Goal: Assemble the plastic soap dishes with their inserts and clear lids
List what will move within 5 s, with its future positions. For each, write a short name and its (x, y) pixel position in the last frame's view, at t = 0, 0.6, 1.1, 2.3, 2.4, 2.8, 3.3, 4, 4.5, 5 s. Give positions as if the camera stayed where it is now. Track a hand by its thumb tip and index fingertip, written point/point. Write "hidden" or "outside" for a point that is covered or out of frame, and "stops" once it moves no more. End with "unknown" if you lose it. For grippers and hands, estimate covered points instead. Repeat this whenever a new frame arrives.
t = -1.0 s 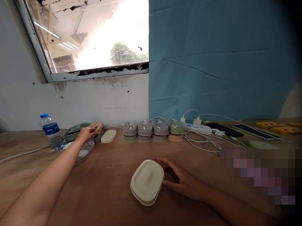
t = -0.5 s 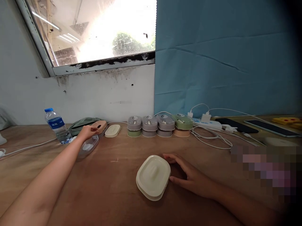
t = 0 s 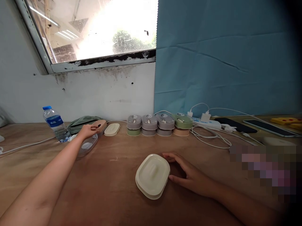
cream soap dish base: (153, 176) (144, 174) hidden (111, 128) stops
gray slotted soap dish shell: (134, 123) (134, 123) (134, 123) (134, 123) (135, 121) (128, 125) (153, 178) (152, 178) stops
clear lid with round sticker: (134, 118) (134, 118) (134, 118) (134, 118) (135, 117) (128, 120) (151, 169) (146, 162) (132, 151) (131, 149)
left hand: (100, 130)/(99, 127) (147, 200)/(147, 200) unknown
right hand: (170, 176)/(164, 155) (171, 178)/(165, 156) (173, 180)/(165, 156) (173, 178)/(165, 157) (174, 179)/(165, 157) (173, 180)/(165, 157) (173, 186)/(164, 156) stops

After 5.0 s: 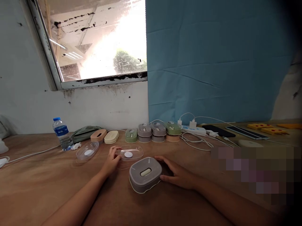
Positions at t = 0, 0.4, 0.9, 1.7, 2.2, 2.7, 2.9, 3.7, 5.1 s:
gray slotted soap dish shell: (145, 174) (146, 174) (145, 175) (146, 175) (145, 175) (145, 174) (145, 174) (146, 173) (120, 151)
clear lid with round sticker: (129, 153) (133, 154) (134, 155) (96, 141) (88, 151) stops
left hand: (121, 155)/(123, 150) (122, 161)/(127, 160) (126, 165)/(133, 164) (94, 148)/(97, 145) (84, 154)/(86, 152) (85, 155)/(88, 153) (87, 155)/(88, 152) (140, 195)/(144, 175) (124, 158)/(122, 155)

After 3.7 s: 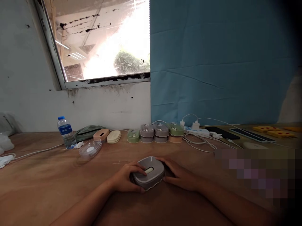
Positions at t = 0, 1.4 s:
gray slotted soap dish shell: (149, 173) (123, 151)
left hand: (143, 194)/(147, 175) (126, 158)/(124, 154)

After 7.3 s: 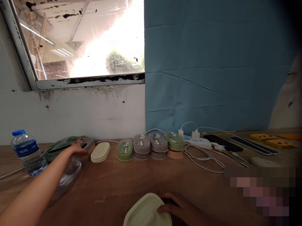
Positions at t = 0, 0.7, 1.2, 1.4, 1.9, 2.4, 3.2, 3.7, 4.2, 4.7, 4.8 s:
cream soap dish base: (101, 151) (101, 151) (101, 151) (105, 148) (102, 149) (101, 150) (102, 150) (102, 150) (103, 150) (97, 159) (97, 159)
cream soap dish base: hidden (148, 215) (149, 213) (149, 215) (150, 221) (150, 225) (149, 225) (150, 224) outside outside outside

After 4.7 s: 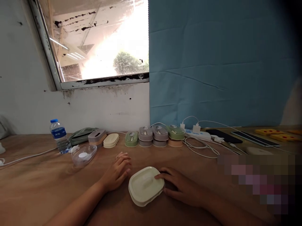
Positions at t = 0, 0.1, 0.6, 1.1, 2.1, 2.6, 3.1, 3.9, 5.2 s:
cream soap dish base: (146, 185) (146, 184) (146, 181) (127, 149) (112, 137) stops
green slotted soap dish shell: (132, 139) (132, 139) (132, 139) (132, 139) (132, 139) (132, 139) (131, 139) (132, 162) (147, 184)
clear lid with round sticker: (132, 135) (132, 135) (132, 135) (132, 135) (132, 135) (132, 135) (132, 136) (133, 157) (143, 167)
cream soap dish base: hidden hidden hidden hidden hidden hidden hidden (133, 162) (146, 183)
left hand: (128, 170)/(132, 166) (133, 187)/(138, 182) (135, 199)/(139, 194) (125, 166)/(126, 161) (113, 141)/(112, 140) (118, 141)/(116, 137) (133, 146)/(132, 138) (131, 171)/(128, 162) (132, 170)/(132, 162)
right hand: (165, 191)/(156, 177) (165, 191)/(156, 178) (164, 190)/(155, 172) (165, 190)/(157, 170) (166, 190)/(156, 176) (165, 191)/(155, 177) (166, 191)/(156, 176) (167, 192)/(156, 173) (168, 202)/(158, 163)

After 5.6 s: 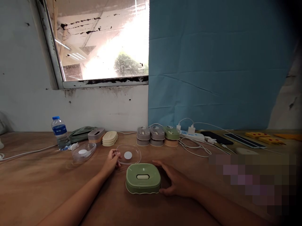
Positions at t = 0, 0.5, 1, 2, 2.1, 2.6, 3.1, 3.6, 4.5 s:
green slotted soap dish shell: (143, 178) (143, 179) (143, 178) (143, 179) (143, 178) (143, 178) (144, 178) (146, 177) (136, 158)
clear lid with round sticker: (128, 154) (127, 157) (83, 138) (86, 149) stops
left hand: (120, 151)/(119, 152) (119, 164)/(123, 161) (91, 145)/(92, 142) (90, 154)/(84, 146) (89, 154)/(84, 147) (92, 150)/(84, 141) (131, 199)/(139, 181) (134, 191)/(138, 177) (127, 166)/(128, 161)
right hand: (163, 194)/(154, 162) (163, 193)/(153, 163) (163, 193)/(152, 165) (162, 191)/(152, 165) (162, 191)/(151, 165) (162, 191)/(152, 165) (162, 194)/(153, 173) (161, 195)/(154, 171) (162, 200)/(154, 157)

